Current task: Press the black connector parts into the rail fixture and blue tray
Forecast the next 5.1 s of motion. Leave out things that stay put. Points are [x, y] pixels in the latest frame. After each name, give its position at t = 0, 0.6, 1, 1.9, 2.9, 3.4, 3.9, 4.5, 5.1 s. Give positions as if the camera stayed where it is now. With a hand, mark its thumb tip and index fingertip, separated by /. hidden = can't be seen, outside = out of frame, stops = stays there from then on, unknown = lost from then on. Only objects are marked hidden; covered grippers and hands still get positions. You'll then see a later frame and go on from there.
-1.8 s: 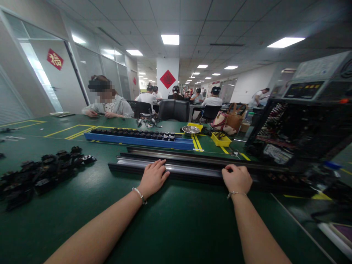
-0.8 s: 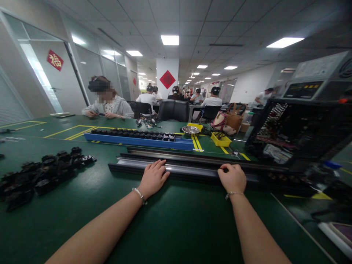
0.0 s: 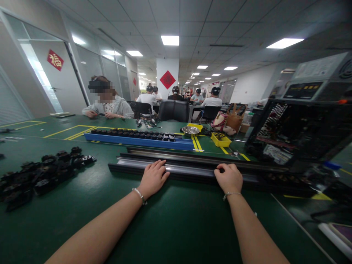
black socket connector part: [221, 170] [217, 170] [215, 170] [211, 170] [210, 170] [209, 170] [208, 170] [206, 170] [205, 170]
right hand: [219, 170]/[217, 169] [216, 169]/[214, 168] [213, 169]/[211, 168] [209, 169]/[207, 167] [208, 168]/[207, 167] [207, 168]/[205, 167] [205, 169]/[204, 167] [202, 169]/[202, 167] [201, 168]/[200, 167]

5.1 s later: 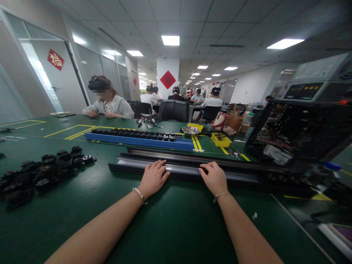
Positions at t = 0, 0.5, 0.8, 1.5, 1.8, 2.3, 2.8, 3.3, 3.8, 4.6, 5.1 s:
black socket connector part: [205, 170] [203, 170] [202, 170] [198, 169] [198, 169] [197, 169] [197, 169] [197, 169] [193, 169] [191, 168] [188, 168]
right hand: [202, 168]/[200, 167] [201, 168]/[199, 166] [199, 168]/[198, 165] [198, 170]/[194, 165] [198, 170]/[194, 165] [198, 170]/[194, 166] [199, 170]/[194, 167] [198, 170]/[195, 167] [195, 169]/[191, 167] [192, 170]/[191, 167] [190, 171]/[187, 168]

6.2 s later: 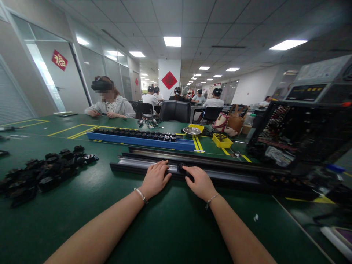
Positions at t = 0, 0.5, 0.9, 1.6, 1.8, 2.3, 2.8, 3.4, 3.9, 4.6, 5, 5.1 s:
black socket connector part: [183, 168] [179, 169] [174, 167] [174, 166] [173, 166] [172, 165] [171, 165] [168, 165] [167, 165] [164, 164] stops
left hand: [170, 174]/[169, 170] [173, 180]/[177, 166] [173, 182]/[178, 167] [173, 181]/[179, 169] [174, 181]/[178, 170] [173, 181]/[176, 169] [173, 179]/[176, 169] [169, 177]/[173, 169] [168, 177]/[174, 168] [169, 175]/[170, 167] stops
right hand: [187, 177]/[182, 168] [183, 182]/[180, 167] [181, 185]/[176, 170] [187, 180]/[183, 169] [187, 181]/[185, 173] [187, 181]/[186, 175] stops

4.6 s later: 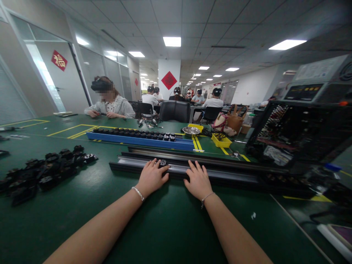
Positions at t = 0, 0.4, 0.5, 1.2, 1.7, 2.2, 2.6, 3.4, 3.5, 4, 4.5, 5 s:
black socket connector part: [163, 164] [162, 164] [162, 164] [158, 163] [156, 162] [153, 162] [151, 162] [148, 161] [147, 161] [146, 161] [145, 161] [141, 161]
left hand: [168, 174]/[169, 166] [168, 173]/[169, 166] [168, 173]/[169, 166] [165, 171]/[165, 165] [162, 170]/[162, 165] [160, 169]/[160, 164] [158, 167]/[158, 164] [154, 166]/[153, 165] [154, 165]/[153, 165] [152, 165]/[152, 165] [150, 164]/[150, 165] [147, 163]/[147, 166]

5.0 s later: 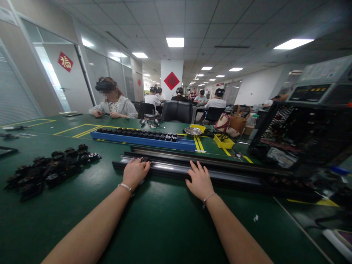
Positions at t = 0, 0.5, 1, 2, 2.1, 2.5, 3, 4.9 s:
black socket connector part: [144, 161] [141, 159] [139, 159] [134, 159] [133, 159] [130, 157] [128, 157] [103, 154]
left hand: [149, 163]/[149, 166] [146, 162]/[146, 166] [144, 162]/[143, 166] [139, 160]/[140, 164] [138, 160]/[139, 164] [134, 159]/[134, 163] [134, 159]/[134, 162] [106, 153]/[108, 154]

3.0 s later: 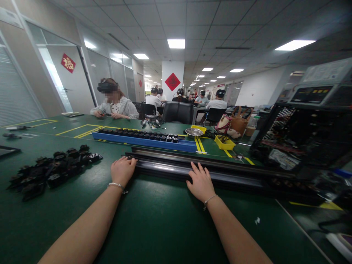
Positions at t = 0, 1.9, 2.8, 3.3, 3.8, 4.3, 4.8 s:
black socket connector part: [129, 158] [104, 154] [72, 152] hidden hidden hidden hidden
left hand: [135, 160]/[135, 163] [108, 153]/[109, 154] [87, 152]/[80, 151] [177, 170]/[176, 159] [185, 171]/[184, 165] stops
right hand: [188, 181]/[188, 177] [188, 181]/[188, 177] [188, 181]/[188, 177] [197, 173]/[194, 172] [255, 182]/[257, 175] [260, 182]/[261, 177] [261, 183]/[263, 176]

